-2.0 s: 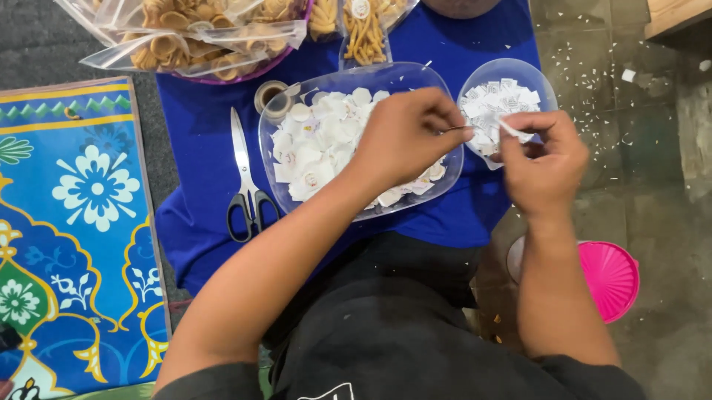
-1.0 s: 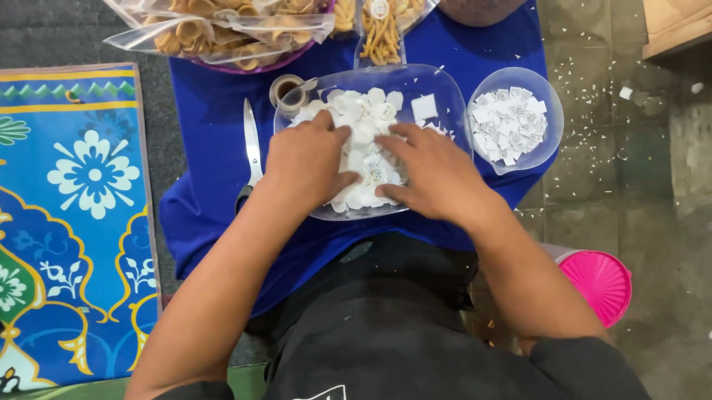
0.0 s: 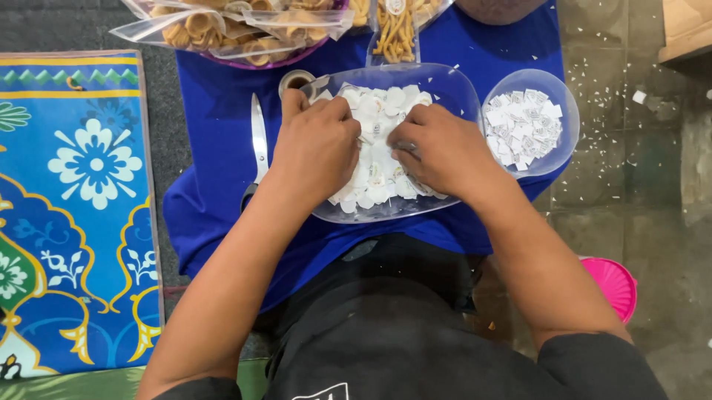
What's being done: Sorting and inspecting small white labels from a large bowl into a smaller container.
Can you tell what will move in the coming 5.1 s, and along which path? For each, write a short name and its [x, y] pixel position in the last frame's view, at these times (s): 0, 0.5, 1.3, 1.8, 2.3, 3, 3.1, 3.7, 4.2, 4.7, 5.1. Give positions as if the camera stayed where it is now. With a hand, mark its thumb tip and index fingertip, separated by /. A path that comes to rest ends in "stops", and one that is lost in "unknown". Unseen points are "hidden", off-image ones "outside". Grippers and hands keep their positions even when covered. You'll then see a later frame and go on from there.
small white printed label: hidden hidden hidden hidden [420, 145] [520, 128] [530, 117] hidden hidden hidden hidden
left hand: [353, 138]/[352, 139] [342, 121]/[341, 121] [371, 136]/[373, 127] [389, 122]/[395, 122] [391, 145]/[395, 136] [428, 175]/[442, 158] [543, 281]/[562, 294] [481, 150]/[474, 137] [377, 183]/[347, 182] [299, 205]/[286, 216] [329, 161]/[313, 169]
right hand: [399, 154]/[397, 144] [389, 134]/[384, 124] [420, 144]/[413, 138] [428, 133]/[418, 119] [423, 139]/[427, 139] [519, 121]/[523, 119] [529, 115]/[528, 113] [401, 171]/[397, 152] [411, 160]/[415, 160] [361, 166]/[361, 156] [378, 162]/[373, 144]

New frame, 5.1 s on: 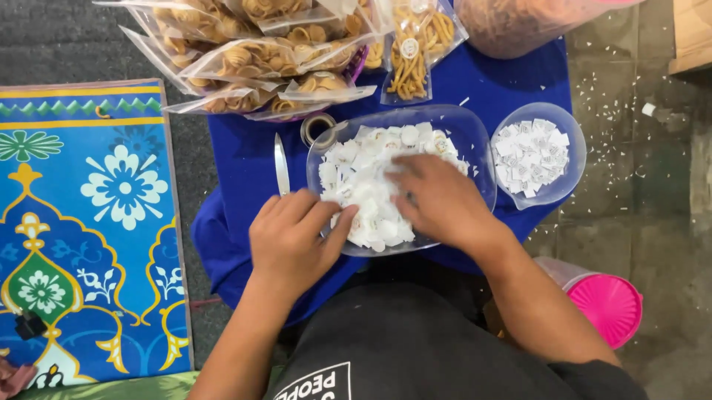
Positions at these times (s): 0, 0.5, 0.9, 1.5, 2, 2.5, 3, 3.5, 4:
small white printed label: hidden hidden [401, 157] [533, 156] hidden hidden hidden hidden hidden
left hand: [349, 206]/[335, 214] [351, 165]/[356, 168] [340, 162]/[346, 171] [333, 169]/[344, 177] [378, 186]/[379, 181] [379, 182]/[383, 176] [395, 197]/[378, 158] [393, 189]/[384, 170] [397, 196]/[387, 174]
right hand: [392, 197]/[387, 179] [390, 168]/[387, 148] [391, 159]/[395, 154] [534, 161]/[530, 157] [449, 179]/[439, 168] [393, 187]/[394, 179] [387, 182]/[391, 180] [402, 180]/[407, 157] [404, 193]/[406, 187]

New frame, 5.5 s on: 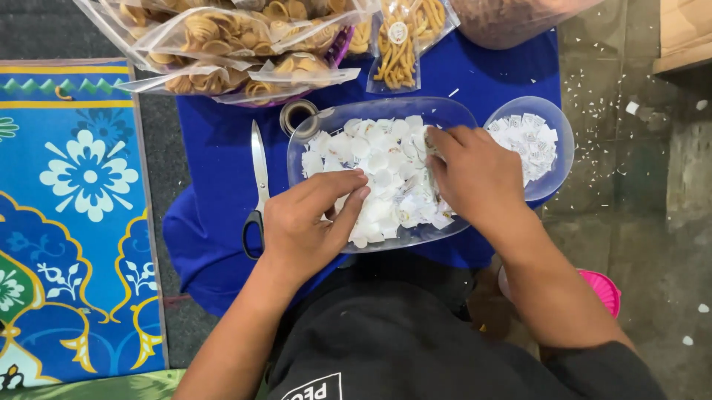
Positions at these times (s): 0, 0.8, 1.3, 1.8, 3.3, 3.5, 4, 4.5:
small white printed label: hidden hidden hidden hidden hidden hidden [408, 199] [423, 174]
square white paper label: hidden hidden hidden hidden hidden hidden [396, 201] [387, 183]
left hand: [359, 188]/[366, 185] [380, 184]/[392, 163] [371, 178]/[373, 155] [372, 176]/[375, 154] [388, 216]/[390, 199] [386, 216]/[390, 200] [387, 205]/[388, 197] [381, 194]/[371, 193]
right hand: [437, 160]/[431, 138] [428, 178]/[421, 152] [435, 166]/[432, 145] [428, 167]/[427, 152] [429, 204]/[423, 181] [424, 203]/[419, 186] [413, 197]/[411, 189] [418, 184]/[414, 179]

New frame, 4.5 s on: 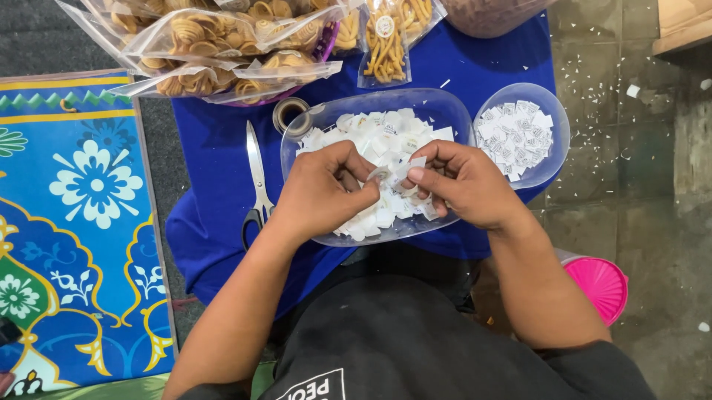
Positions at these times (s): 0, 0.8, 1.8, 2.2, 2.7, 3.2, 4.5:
small white printed label: [415, 164] [544, 140] hidden hidden hidden hidden hidden
square white paper label: [378, 174] [384, 162] [376, 164] [372, 158] [373, 171] [374, 184] [499, 144]
round white logo label: hidden hidden [398, 171] [404, 166] [416, 192] [408, 190] hidden
left hand: [372, 186]/[363, 185] [392, 176]/[366, 167] [378, 178]/[374, 161] [374, 169]/[364, 157] [381, 203]/[390, 201] [383, 193]/[381, 175] [500, 154]/[503, 134]
right hand: [410, 175]/[407, 170] [547, 140]/[544, 130] [397, 174]/[397, 159] [406, 168]/[404, 150] [418, 196]/[412, 171] [411, 193]/[406, 175] [414, 226]/[409, 222]

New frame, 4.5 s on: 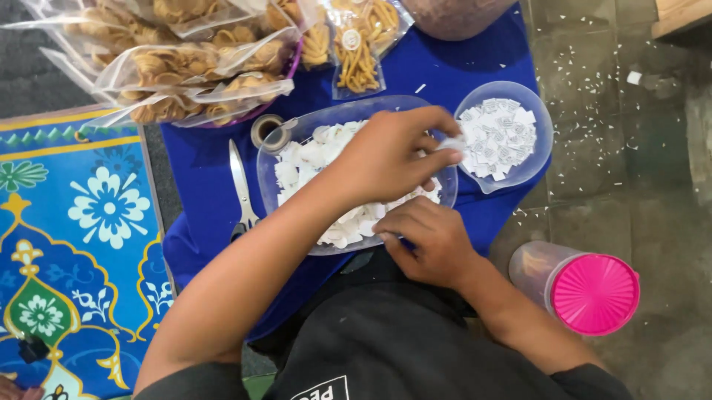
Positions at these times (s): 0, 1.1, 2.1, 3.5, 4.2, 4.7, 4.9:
small white printed label: hidden hidden [426, 205] [460, 160] hidden hidden hidden
left hand: [453, 156]/[456, 136] [516, 125]/[521, 126] [413, 217]/[416, 193] [334, 201]/[339, 196] [333, 199]/[336, 184] [285, 189]/[286, 179] [274, 188]/[276, 182]
right hand: [380, 232]/[377, 228] [403, 241]/[400, 243] [425, 213]/[426, 217] [470, 160]/[468, 157] [359, 196]/[360, 186] [365, 173]/[359, 144] [344, 198]/[331, 173]

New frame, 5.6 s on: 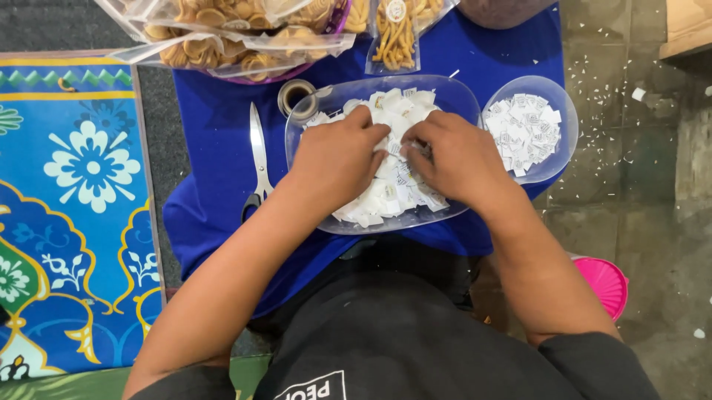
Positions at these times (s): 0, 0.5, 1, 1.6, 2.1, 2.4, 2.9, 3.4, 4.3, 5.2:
small white printed label: hidden hidden hidden [397, 138] [516, 146] [530, 142] hidden hidden hidden hidden
small white printed label: hidden hidden hidden hidden hidden hidden [458, 151] [500, 155] hidden hidden
left hand: [374, 153]/[378, 136] [347, 159]/[346, 160] [357, 141]/[357, 129] [388, 142]/[392, 140] [414, 133]/[412, 151] [411, 137]/[410, 156] [452, 149]/[458, 151] [401, 163]/[395, 149] [380, 169]/[389, 156] [385, 161]/[392, 151]
right hand: [408, 151]/[410, 139] [399, 148]/[399, 141] [389, 130]/[392, 131] [405, 138]/[399, 130] [523, 137]/[517, 133] [534, 140]/[533, 129] [453, 157]/[461, 141] [491, 161]/[499, 152] [430, 179]/[428, 160] [433, 168]/[432, 161]

